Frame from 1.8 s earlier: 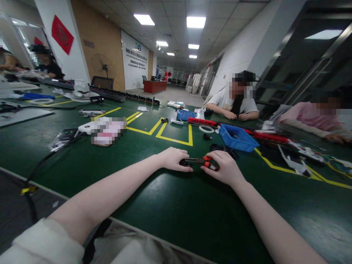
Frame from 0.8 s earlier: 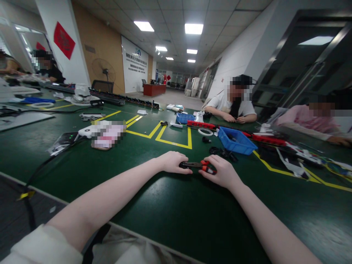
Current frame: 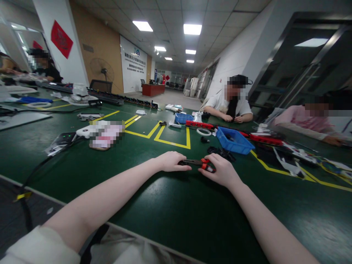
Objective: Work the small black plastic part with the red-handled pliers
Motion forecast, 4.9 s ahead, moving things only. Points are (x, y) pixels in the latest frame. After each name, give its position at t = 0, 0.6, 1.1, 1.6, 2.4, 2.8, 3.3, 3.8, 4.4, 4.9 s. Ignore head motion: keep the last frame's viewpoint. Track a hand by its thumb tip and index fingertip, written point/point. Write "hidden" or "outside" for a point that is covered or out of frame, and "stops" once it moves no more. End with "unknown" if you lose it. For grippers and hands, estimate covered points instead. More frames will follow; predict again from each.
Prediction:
right hand: (200, 168)/(204, 162) (201, 169)/(205, 162) (201, 169)/(204, 161) (202, 167)/(203, 161) (211, 164)/(204, 157) (208, 165)/(205, 161) stops

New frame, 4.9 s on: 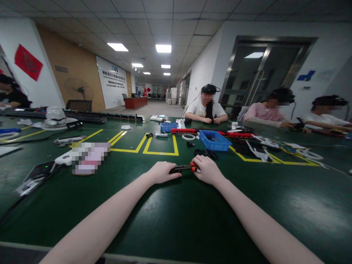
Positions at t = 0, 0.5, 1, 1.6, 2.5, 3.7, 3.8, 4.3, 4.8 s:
left hand: (181, 175)/(176, 171) (181, 176)/(175, 172) (181, 177)/(176, 171) (180, 175)/(182, 167) (180, 174)/(182, 162) (180, 174)/(181, 166) stops
right hand: (196, 169)/(193, 165) (198, 168)/(194, 164) (198, 169)/(195, 166) (197, 168)/(194, 162) (197, 169)/(194, 165) (198, 169)/(186, 161) (197, 169)/(187, 163) (197, 168)/(193, 164) (198, 167)/(195, 164)

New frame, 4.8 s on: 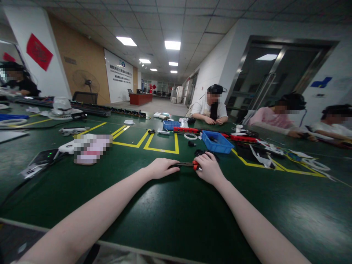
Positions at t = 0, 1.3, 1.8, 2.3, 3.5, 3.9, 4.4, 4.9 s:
right hand: (198, 167)/(195, 164) (197, 167)/(194, 163) (196, 168)/(194, 164) (196, 168)/(194, 164) (195, 170)/(194, 166) (191, 170)/(193, 166) (187, 172)/(193, 168) (187, 172)/(194, 169)

